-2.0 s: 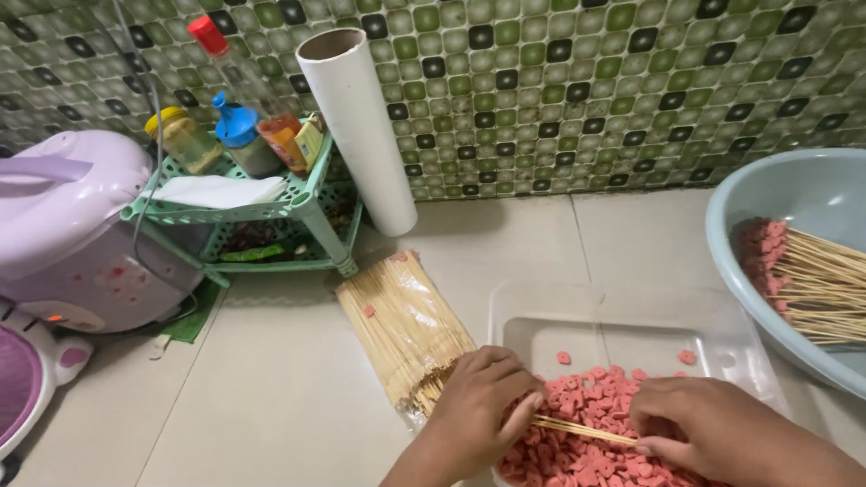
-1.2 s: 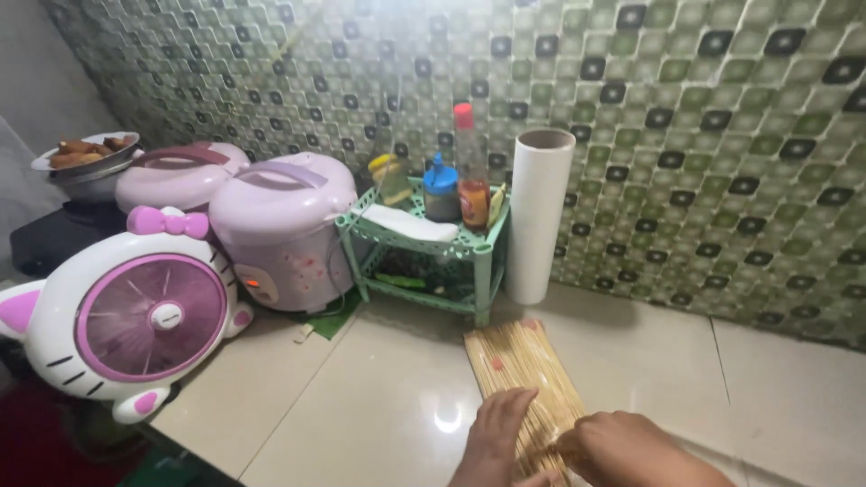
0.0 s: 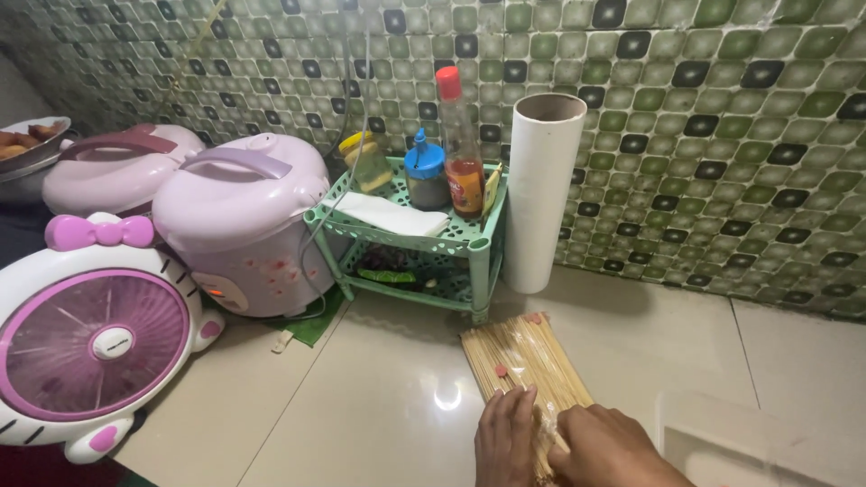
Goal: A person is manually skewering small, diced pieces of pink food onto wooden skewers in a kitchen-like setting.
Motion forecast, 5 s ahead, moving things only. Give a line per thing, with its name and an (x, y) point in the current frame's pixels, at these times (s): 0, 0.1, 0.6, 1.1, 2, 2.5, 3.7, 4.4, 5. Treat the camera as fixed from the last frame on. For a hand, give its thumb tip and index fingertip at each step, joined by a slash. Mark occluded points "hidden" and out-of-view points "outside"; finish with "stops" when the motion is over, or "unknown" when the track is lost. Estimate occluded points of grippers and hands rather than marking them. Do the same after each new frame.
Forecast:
bundle of wooden skewers: hidden hidden hidden hidden (573, 432) outside outside (818, 468) (855, 479)
small bunch of a few wooden skewers: hidden hidden hidden hidden hidden hidden outside (836, 468) outside
left hand: (541, 430)/(533, 392) (540, 430)/(533, 394) (542, 441)/(526, 388) (556, 463)/(535, 393) outside/(608, 471) outside/(596, 468) (858, 474)/outside (843, 454)/outside outside
right hand: (563, 458)/(581, 465) (550, 449)/(578, 466) (561, 451)/(573, 454) (560, 450)/(581, 472) (589, 457)/outside outside outside outside outside

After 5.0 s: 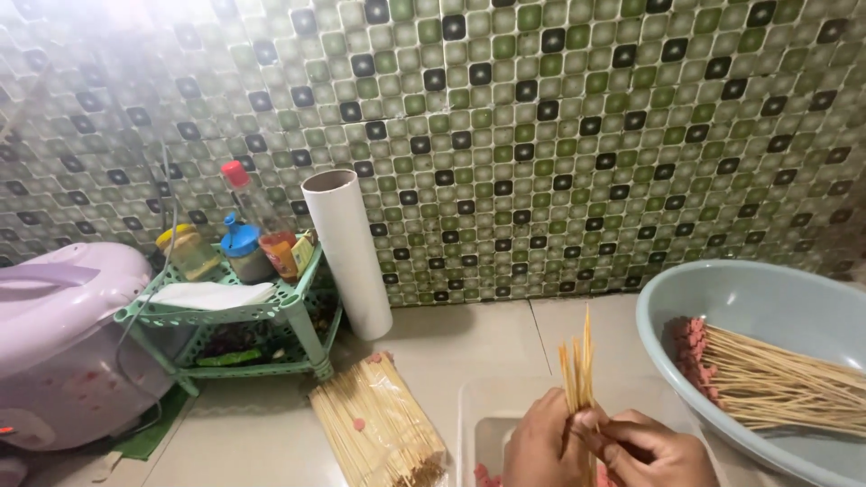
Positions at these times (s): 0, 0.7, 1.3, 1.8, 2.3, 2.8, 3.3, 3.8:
bundle of wooden skewers: (579, 403) (602, 376) (639, 385) (626, 402) (590, 383) (594, 388) (565, 384) (549, 369)
left hand: (590, 405)/(601, 424) (610, 373)/(642, 383) (654, 403)/(664, 420) (634, 416)/(639, 459) (598, 383)/(645, 398) (622, 408)/(643, 452) (534, 361)/(577, 420) (524, 311)/(539, 378)
right hand: (584, 432)/(581, 426) (681, 400)/(646, 382) (724, 350)/(665, 316) (649, 366)/(618, 310) (628, 409)/(603, 400) (619, 440)/(575, 404) (586, 458)/(553, 431) (586, 455)/(578, 461)

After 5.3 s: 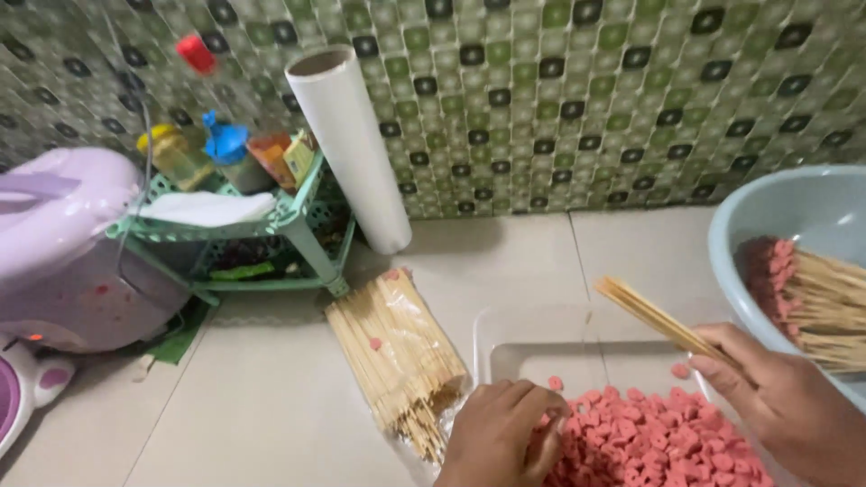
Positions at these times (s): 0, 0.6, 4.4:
bundle of wooden skewers: (683, 335) (634, 386) hidden
left hand: (558, 425)/(564, 411) (539, 389)/(576, 382) (522, 402)/(528, 333)
right hand: (692, 355)/(680, 357) (666, 406)/(651, 392) unknown

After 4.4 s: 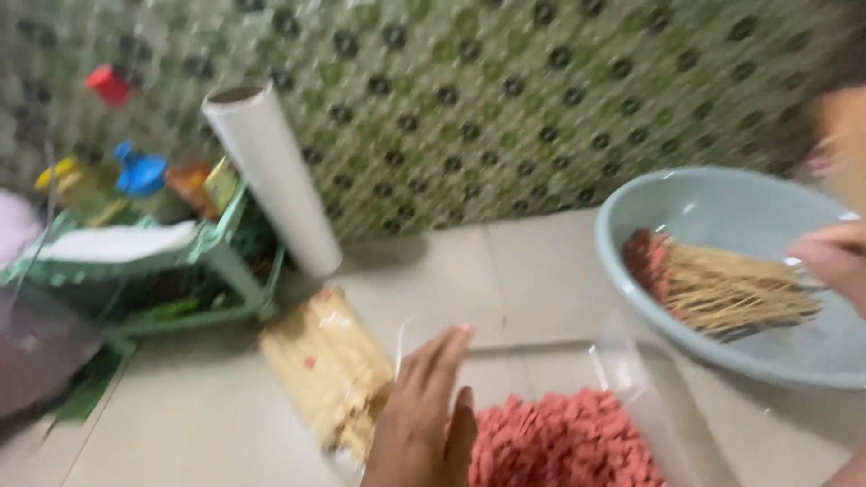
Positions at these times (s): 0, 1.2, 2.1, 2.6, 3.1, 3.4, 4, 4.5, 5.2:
bundle of wooden skewers: hidden (736, 248) (727, 286) (748, 265) (751, 231) (608, 270) (515, 239) (560, 287) (589, 353)
left hand: (468, 394)/(466, 331) (651, 282)/(649, 301) (659, 266)/(675, 260) (662, 269)/(676, 260) (646, 218)/(646, 196) (644, 270)/(668, 265) (531, 240)/(553, 276) (584, 291)/(619, 327) (620, 387)/(601, 398)

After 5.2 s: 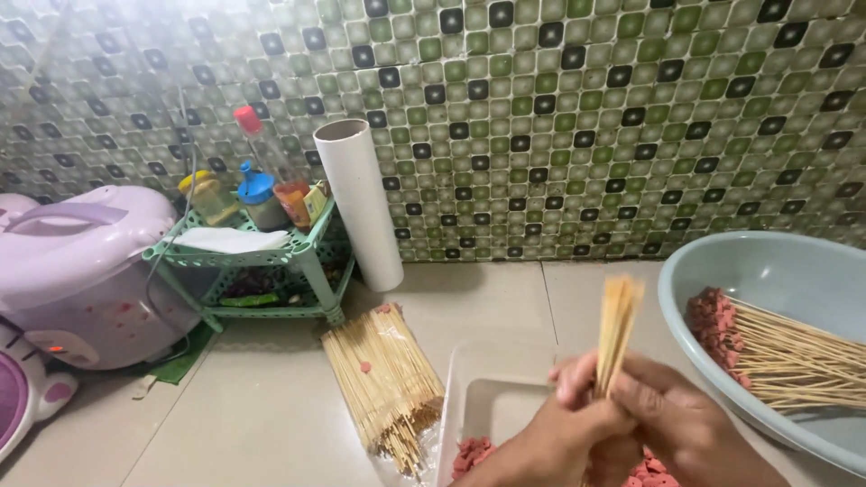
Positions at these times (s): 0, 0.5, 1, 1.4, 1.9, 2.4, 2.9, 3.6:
bundle of wooden skewers: (609, 365) (642, 350) (592, 291) (581, 264) (573, 406) (565, 388) (578, 387) (605, 380)
left hand: (636, 403)/(618, 411) (631, 454)/(645, 429) (535, 415)/(553, 417) (535, 436)/(554, 448) (531, 433)/(531, 437) (543, 454)/(545, 458) (535, 452)/(542, 459) (554, 410)/(553, 403)
right hand: (614, 373)/(574, 392) (634, 359)/(615, 409) (590, 316)/(578, 351) (574, 307)/(539, 310) (581, 416)/(557, 419) (556, 396)/(549, 414) (566, 400)/(569, 413) (597, 392)/(590, 396)

